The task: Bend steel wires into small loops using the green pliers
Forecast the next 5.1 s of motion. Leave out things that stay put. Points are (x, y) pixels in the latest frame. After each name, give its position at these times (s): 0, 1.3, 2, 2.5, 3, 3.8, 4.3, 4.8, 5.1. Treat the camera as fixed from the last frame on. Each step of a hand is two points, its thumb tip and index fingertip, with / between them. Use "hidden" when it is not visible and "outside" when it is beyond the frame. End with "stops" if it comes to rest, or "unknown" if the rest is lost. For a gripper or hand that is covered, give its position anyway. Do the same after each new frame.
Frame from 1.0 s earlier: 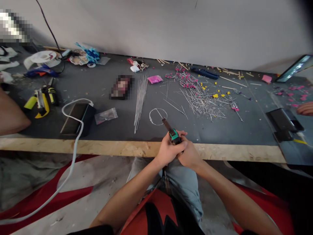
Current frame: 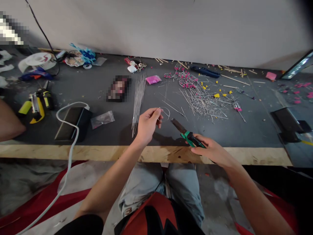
green-handled pliers: (187, 135) (195, 109) stops
steel wire loop: (164, 115) (168, 111) (169, 114) (169, 114) (169, 115) (170, 112) (170, 110) (170, 111) (169, 114)
left hand: (162, 111)/(164, 113) (166, 108)/(167, 108) (168, 111)/(169, 111) (168, 111)/(169, 112) (168, 113)/(168, 115) (166, 108)/(169, 109) stops
right hand: (191, 148)/(186, 141) (172, 109)/(171, 109) (172, 111)/(170, 112) (171, 111)/(169, 112) (171, 113)/(168, 114) (173, 108)/(172, 108) (177, 106)/(175, 104) (175, 107)/(174, 106) (173, 109)/(172, 109)

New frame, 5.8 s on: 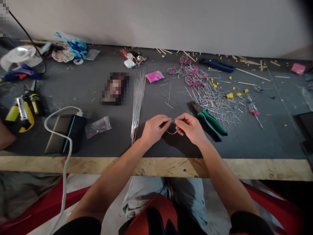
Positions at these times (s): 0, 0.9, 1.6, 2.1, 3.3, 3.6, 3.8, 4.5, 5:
steel wire loop: (172, 127) (171, 122) (175, 119) (175, 123) (175, 127) (175, 126) (174, 127) (174, 131) (171, 122)
left hand: (170, 122)/(173, 121) (169, 117)/(169, 116) (172, 121)/(172, 118) (174, 124)/(174, 121) (175, 128)/(174, 127) (174, 125)/(173, 124) (174, 126)/(173, 124) (174, 128)/(175, 130) (172, 121)/(170, 120)
right hand: (175, 121)/(176, 122) (176, 118)/(175, 118) (180, 115)/(180, 114) (177, 118)/(174, 119) (178, 123)/(177, 127) (177, 122)/(176, 124) (178, 122)/(177, 126) (177, 126)/(178, 133) (174, 121)/(174, 117)

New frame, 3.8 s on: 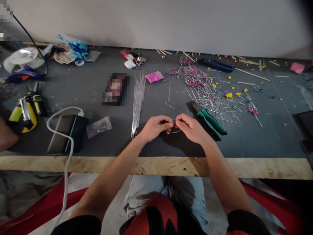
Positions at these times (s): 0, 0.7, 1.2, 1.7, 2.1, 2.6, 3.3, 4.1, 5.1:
steel wire loop: (174, 127) (173, 130) (171, 122) (170, 123) (171, 123) (170, 123) (170, 123) (173, 120) (177, 137)
left hand: (173, 125)/(173, 124) (174, 128)/(174, 129) (171, 120)/(170, 119) (171, 120)/(170, 119) (172, 121)/(171, 119) (171, 122)/(170, 120) (170, 122)/(169, 120) (168, 120)/(168, 118) (166, 139)/(171, 137)
right hand: (177, 122)/(177, 125) (177, 125)/(178, 132) (174, 120)/(174, 116) (172, 120)/(170, 117) (173, 118)/(170, 116) (173, 119)/(171, 118) (174, 119)/(170, 119) (178, 117)/(175, 115) (204, 126)/(207, 125)

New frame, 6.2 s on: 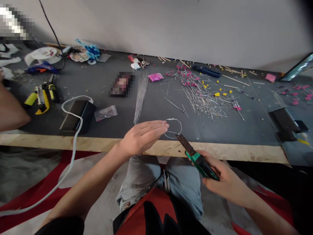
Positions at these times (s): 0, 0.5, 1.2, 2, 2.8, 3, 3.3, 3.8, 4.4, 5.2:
green-handled pliers: (195, 156) (195, 157) (193, 159) (166, 124) (168, 124) (168, 125) (166, 124) (166, 125) (173, 121) (196, 100)
steel wire loop: (173, 128) (172, 129) (170, 131) (150, 101) (155, 100) (154, 100) (151, 100) (149, 102) (155, 95) (165, 102)
left hand: (158, 135)/(169, 130) (157, 137)/(169, 133) (156, 141)/(168, 136) (177, 130)/(175, 122) (178, 132)/(175, 128) (178, 132)/(174, 128) (178, 132)/(173, 125) (139, 107)/(142, 105) (156, 94)/(155, 95) (163, 99)/(166, 99)
right hand: (207, 179)/(190, 154) (207, 182)/(191, 160) (205, 183)/(193, 174) (170, 138)/(166, 130) (170, 141)/(167, 133) (169, 141)/(166, 131) (169, 140)/(167, 132) (169, 140)/(167, 135) (174, 131)/(173, 131) (175, 103)/(176, 99)

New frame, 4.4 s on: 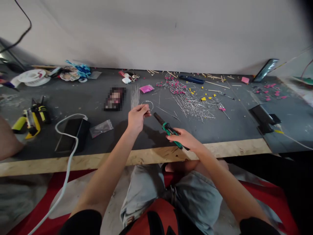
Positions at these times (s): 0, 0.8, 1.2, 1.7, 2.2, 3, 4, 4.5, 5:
green-handled pliers: (167, 128) (186, 106) stops
steel wire loop: (148, 106) (157, 110) (161, 116) (160, 118) (161, 123) stops
short steel wire piece: (177, 116) hidden hidden hidden hidden (164, 119) (173, 114) stops
left hand: (148, 105)/(148, 107) (156, 109)/(158, 109) (158, 113)/(159, 115) (158, 114)/(159, 119) (157, 117)/(158, 116) (160, 118)/(162, 116) (133, 116)/(132, 112) (131, 117)/(129, 114) (129, 121)/(128, 120)
right hand: (169, 137)/(168, 137) (167, 111)/(168, 108) (163, 115)/(163, 114) (170, 110)/(170, 107) (167, 114)/(167, 116) (166, 111)/(165, 111) (176, 117)/(175, 115) (188, 119)/(192, 114) (185, 114)/(188, 110)

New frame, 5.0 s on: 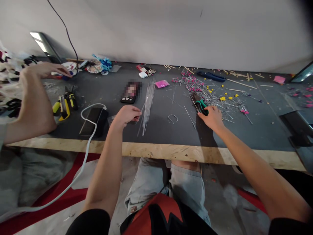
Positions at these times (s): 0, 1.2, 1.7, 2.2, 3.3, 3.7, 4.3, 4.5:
green-handled pliers: (201, 105) (211, 112) (191, 126) (193, 124) (186, 129) stops
long straight steel wire: (143, 114) (155, 98) (171, 112) (170, 113) (181, 115) (182, 118) stops
left hand: (142, 114)/(142, 113) (144, 109)/(143, 111) (168, 115)/(170, 115) (168, 122)/(167, 114) (176, 119)/(175, 116) (176, 121)/(175, 119) stops
right hand: (199, 113)/(204, 110) (210, 120)/(210, 119) (196, 139)/(194, 137) (194, 142)/(192, 139) (188, 149)/(184, 138) (187, 148)/(185, 140) (186, 143)/(184, 134) (186, 142)/(184, 135)

